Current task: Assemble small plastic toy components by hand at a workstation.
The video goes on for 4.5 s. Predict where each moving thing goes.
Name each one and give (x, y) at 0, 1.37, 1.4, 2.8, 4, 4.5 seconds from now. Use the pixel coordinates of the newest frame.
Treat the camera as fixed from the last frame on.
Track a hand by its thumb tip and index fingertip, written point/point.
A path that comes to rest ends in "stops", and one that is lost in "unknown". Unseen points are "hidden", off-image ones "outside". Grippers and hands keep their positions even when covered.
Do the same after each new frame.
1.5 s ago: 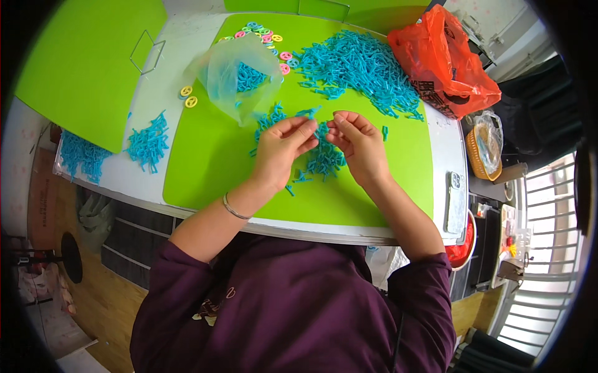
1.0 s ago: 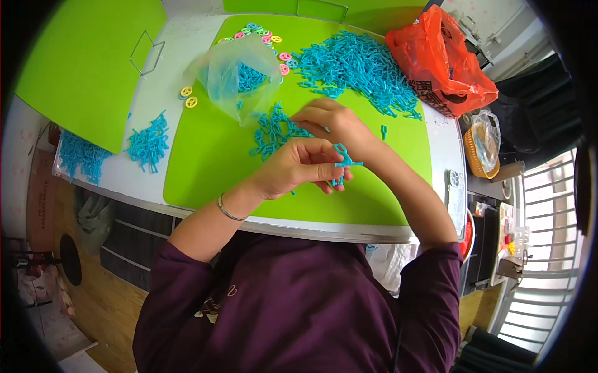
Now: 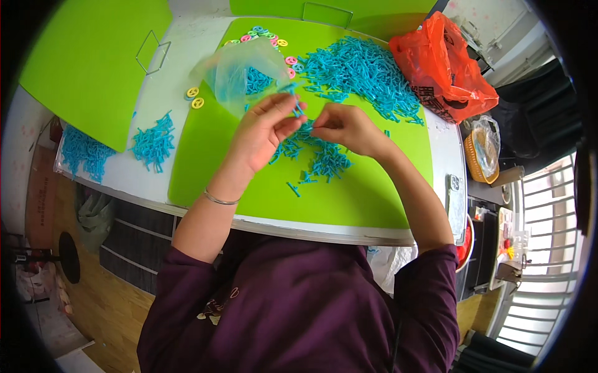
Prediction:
blue plastic toy frame: (294, 100) (327, 139) (327, 140) (170, 129) hidden hidden
small blue plastic pin: (311, 125) (328, 146) (328, 146) hidden hidden hidden
blue plastic toy frame: hidden hidden hidden hidden (294, 107) (305, 116)
left hand: (287, 101)/(293, 97) (321, 138)/(323, 136) (320, 138)/(322, 136) (168, 133)/(172, 106) (292, 106)/(296, 104) (303, 115)/(306, 113)
right hand: (319, 135)/(319, 133) (335, 145)/(333, 145) (336, 145)/(334, 146) (346, 110)/(343, 102) (351, 132)/(351, 123) (377, 105)/(377, 101)

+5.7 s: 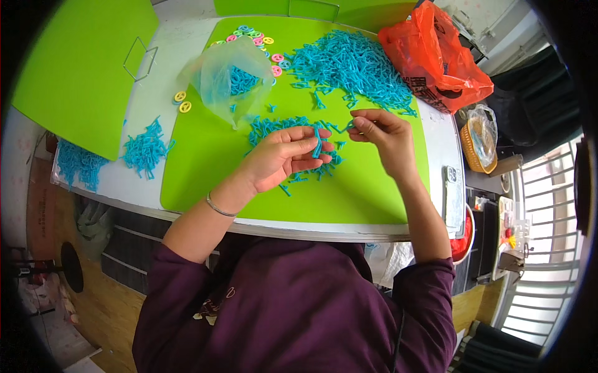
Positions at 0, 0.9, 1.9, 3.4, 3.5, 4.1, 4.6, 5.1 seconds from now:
blue plastic toy frame: (318, 143) (323, 149) (298, 118) (316, 128) (316, 129) (327, 132) stops
blue plastic toy fork: (349, 126) (334, 135) hidden hidden hidden hidden hidden hidden
left hand: (314, 139)/(327, 135) (320, 147)/(334, 140) (303, 122)/(308, 122) (313, 140)/(317, 116) (313, 140)/(318, 117) (318, 141)/(329, 127) (317, 138)/(327, 127) (317, 144)/(323, 128)
right hand: (360, 120)/(356, 114) (349, 142)/(351, 134) (347, 147)/(346, 139) (330, 150)/(326, 146) (330, 150)/(327, 146) (333, 143)/(331, 140) (332, 148)/(328, 144) (331, 150)/(329, 147)

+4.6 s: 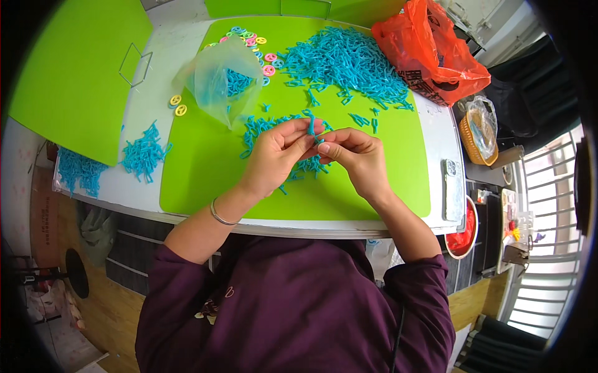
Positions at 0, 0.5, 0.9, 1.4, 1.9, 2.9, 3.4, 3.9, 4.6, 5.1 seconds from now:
blue plastic toy frame: (312, 128) (316, 130) (320, 129) (280, 109) (294, 122) (312, 136) (318, 145) (321, 149) (317, 145) hidden
small blue plastic pin: hidden hidden hidden hidden hidden (336, 139) (332, 136) (334, 141) (326, 147) hidden
left hand: (310, 135)/(319, 124) (310, 142)/(315, 125) (314, 142)/(319, 123) (282, 112)/(291, 113) (289, 116)/(299, 109) (299, 127)/(305, 127) (304, 130)/(310, 133) (311, 139)/(313, 137) (306, 137)/(310, 131) (140, 123)/(140, 115)
right hand: (325, 145)/(321, 141) (324, 147)/(322, 144) (329, 140)/(325, 138) (312, 176)/(306, 168) (319, 159)/(318, 155) (338, 139)/(332, 129) (335, 141)/(328, 134) (334, 146)/(329, 142) (328, 150)/(323, 144) (371, 123)/(373, 114)

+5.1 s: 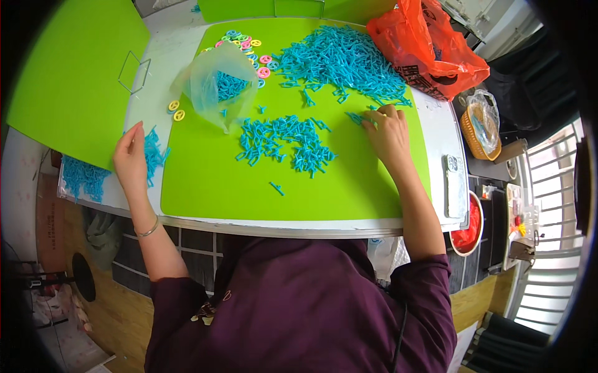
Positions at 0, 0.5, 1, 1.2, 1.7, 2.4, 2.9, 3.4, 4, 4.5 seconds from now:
blue plastic toy frame: (307, 98) (313, 87) (321, 121) (314, 134) (319, 133) (309, 129) (294, 118) (312, 135) (313, 137) (317, 139)
blue plastic toy fork: (354, 117) (358, 120) (342, 117) (329, 130) (330, 134) hidden hidden hidden hidden hidden
left hand: (140, 129)/(140, 122) (311, 94)/(292, 96) (319, 119)/(320, 119) (309, 126)/(315, 125) (312, 138)/(318, 132) (301, 125)/(305, 122) (299, 129)/(302, 120) (313, 147)/(316, 143) stops
right hand: (369, 121)/(371, 112) (361, 121)/(361, 116) (355, 124)/(355, 118) (346, 136)/(345, 130) (341, 144)/(342, 135) (336, 133)/(331, 135) (333, 132)/(333, 124) (337, 134)/(328, 132) stops

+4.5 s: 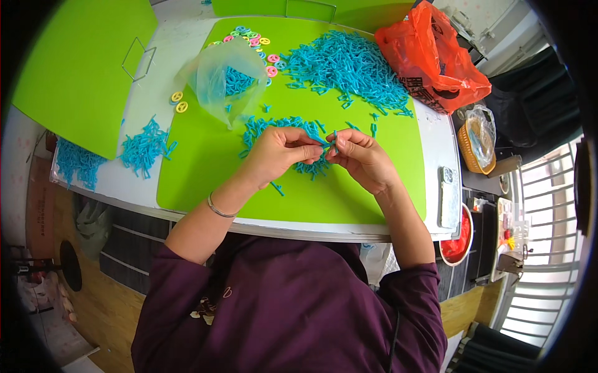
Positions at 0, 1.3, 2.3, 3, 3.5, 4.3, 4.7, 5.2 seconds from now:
blue plastic toy frame: (320, 142) (321, 148) (308, 126) (322, 139) (321, 138) (324, 141) (320, 144) (287, 114)
small blue plastic pin: (335, 136) (328, 149) hidden hidden hidden hidden hidden hidden
small blue plastic pin: hidden hidden hidden (338, 145) (332, 145) (326, 149) (321, 151) hidden
left hand: (318, 152)/(320, 149) (312, 153)/(311, 151) (301, 127)/(313, 132) (314, 137)/(323, 137) (316, 138)/(325, 138) (314, 143)/(315, 138) (315, 143)/(317, 139) (306, 132)/(304, 119)
right hand: (343, 137)/(334, 138) (329, 155)/(328, 153) (341, 148)/(341, 141) (343, 144)/(336, 139) (338, 144)/(332, 142) (330, 150)/(328, 149) (329, 150)/(325, 150) (346, 133)/(336, 126)

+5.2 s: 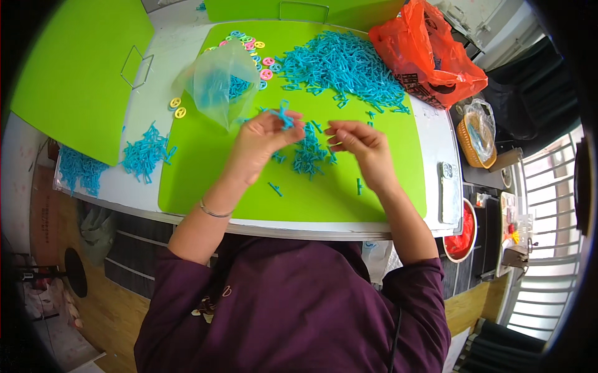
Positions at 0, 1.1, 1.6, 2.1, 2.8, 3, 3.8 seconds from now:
blue plastic toy frame: (283, 116) (233, 158) (223, 156) hidden hidden hidden hidden
blue plastic toy frame: hidden hidden hidden hidden (319, 131) (311, 137) (315, 142)
blue plastic toy fork: hidden (349, 127) (349, 127) (349, 127) (349, 127) (348, 127) (326, 130)
left hand: (301, 133)/(300, 121) (239, 167)/(244, 162) (226, 160)/(236, 161) (177, 155)/(175, 133) (318, 134)/(321, 129) (309, 132)/(320, 127) (311, 137)/(326, 136)
right hand: (342, 133)/(332, 126) (358, 127)/(357, 121) (380, 117)/(381, 110) (381, 113)/(383, 110) (352, 124)/(354, 118) (355, 126)/(357, 119) (340, 138)/(338, 129)

